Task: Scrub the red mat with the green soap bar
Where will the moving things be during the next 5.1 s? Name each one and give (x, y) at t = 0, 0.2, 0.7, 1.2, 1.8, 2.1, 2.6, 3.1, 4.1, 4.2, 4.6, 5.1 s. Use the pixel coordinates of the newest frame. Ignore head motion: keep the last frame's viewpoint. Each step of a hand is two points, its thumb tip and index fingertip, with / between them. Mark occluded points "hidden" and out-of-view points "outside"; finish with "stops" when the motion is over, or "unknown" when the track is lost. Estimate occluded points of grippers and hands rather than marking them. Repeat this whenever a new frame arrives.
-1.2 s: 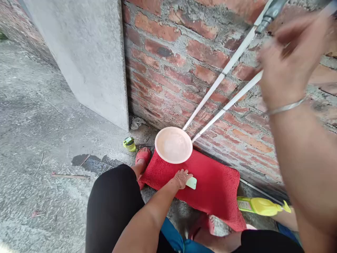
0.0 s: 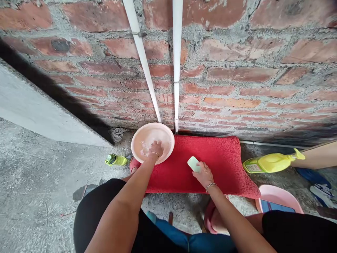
pale green soap bar: (194, 164) (201, 163) (184, 160) (203, 164) (195, 171) (212, 174) (217, 178) (202, 173) (188, 169) (196, 169) (192, 163) (188, 155)
left hand: (163, 148)/(161, 141) (177, 150)/(177, 141) (177, 175)/(173, 157) (178, 178)/(173, 157) (178, 178)/(173, 157) (178, 178)/(173, 157) (178, 180)/(173, 157) (176, 182)/(173, 157) stops
right hand: (195, 172)/(197, 165) (199, 170)/(203, 164) (184, 167)/(185, 157) (200, 171)/(205, 163) (194, 179)/(197, 169) (208, 181)/(213, 173) (214, 184)/(219, 177) (201, 181)/(205, 172) (188, 178)/(190, 167) (194, 177)/(198, 167) (191, 170)/(195, 162) (187, 161)/(190, 153)

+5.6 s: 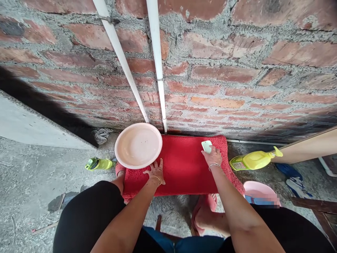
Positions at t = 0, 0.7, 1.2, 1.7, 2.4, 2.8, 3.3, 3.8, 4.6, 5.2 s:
pale green soap bar: (207, 147) (222, 150) (219, 146) (171, 148) (231, 161) (225, 165) (233, 173) (172, 182) (183, 174) (208, 189)
left hand: (163, 185)/(162, 158) (164, 185)/(162, 158) (164, 186)/(162, 158) (164, 186)/(162, 159) (163, 185)/(161, 158) (163, 184)/(161, 158) (164, 184)/(162, 158) (153, 187)/(155, 166) (150, 186)/(139, 166) (149, 184)/(138, 166)
right hand: (203, 151)/(210, 146) (216, 153)/(224, 149) (213, 149)/(221, 145) (170, 155)/(172, 147) (224, 163)/(233, 161) (221, 169)/(228, 164) (226, 174)/(237, 172) (172, 193)/(173, 180) (181, 183)/(186, 173) (209, 199)/(210, 182)

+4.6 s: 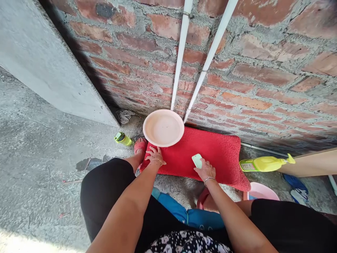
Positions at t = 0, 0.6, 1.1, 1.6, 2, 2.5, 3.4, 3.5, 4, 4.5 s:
pale green soap bar: (198, 161) (220, 178) (199, 176) (220, 174) (200, 166) (234, 174) (233, 175) (223, 172) (225, 166) (178, 151)
left hand: (166, 165)/(158, 147) (165, 164)/(158, 147) (171, 161)/(172, 157) (179, 164)/(180, 159) (174, 168)/(174, 162) (179, 167)/(178, 163) (179, 166)/(180, 162) (181, 166)/(181, 162) (171, 160)/(167, 151) (170, 167)/(161, 150)
right hand: (195, 168)/(201, 161) (219, 185)/(221, 172) (204, 184)/(202, 170) (217, 183)/(226, 174) (199, 175)/(201, 163) (229, 175)/(237, 175) (228, 177)/(236, 174) (220, 178)/(226, 171) (221, 169)/(229, 167) (180, 159)/(180, 150)

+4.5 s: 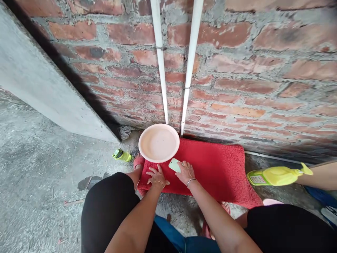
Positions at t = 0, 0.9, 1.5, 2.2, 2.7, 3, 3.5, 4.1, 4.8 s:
pale green soap bar: (175, 166) (178, 164) (219, 168) (189, 152) (207, 151) (182, 142) (232, 154) (213, 144) (195, 152)
right hand: (177, 174)/(177, 164) (180, 172)/(180, 162) (212, 166)/(221, 168) (186, 158)/(191, 151) (201, 154)/(209, 151) (178, 148)/(183, 142) (226, 157)/(236, 155) (211, 150)/(216, 144) (191, 156)/(197, 151)

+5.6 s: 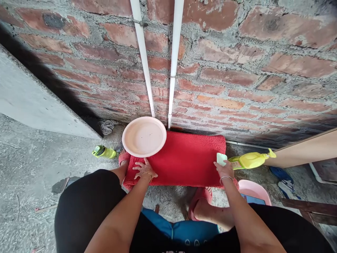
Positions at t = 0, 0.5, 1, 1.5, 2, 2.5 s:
pale green soap bar: (222, 160) (195, 161) (194, 166) (193, 171) (198, 169) (180, 173)
right hand: (214, 162)/(223, 161) (194, 168)/(198, 161) unknown

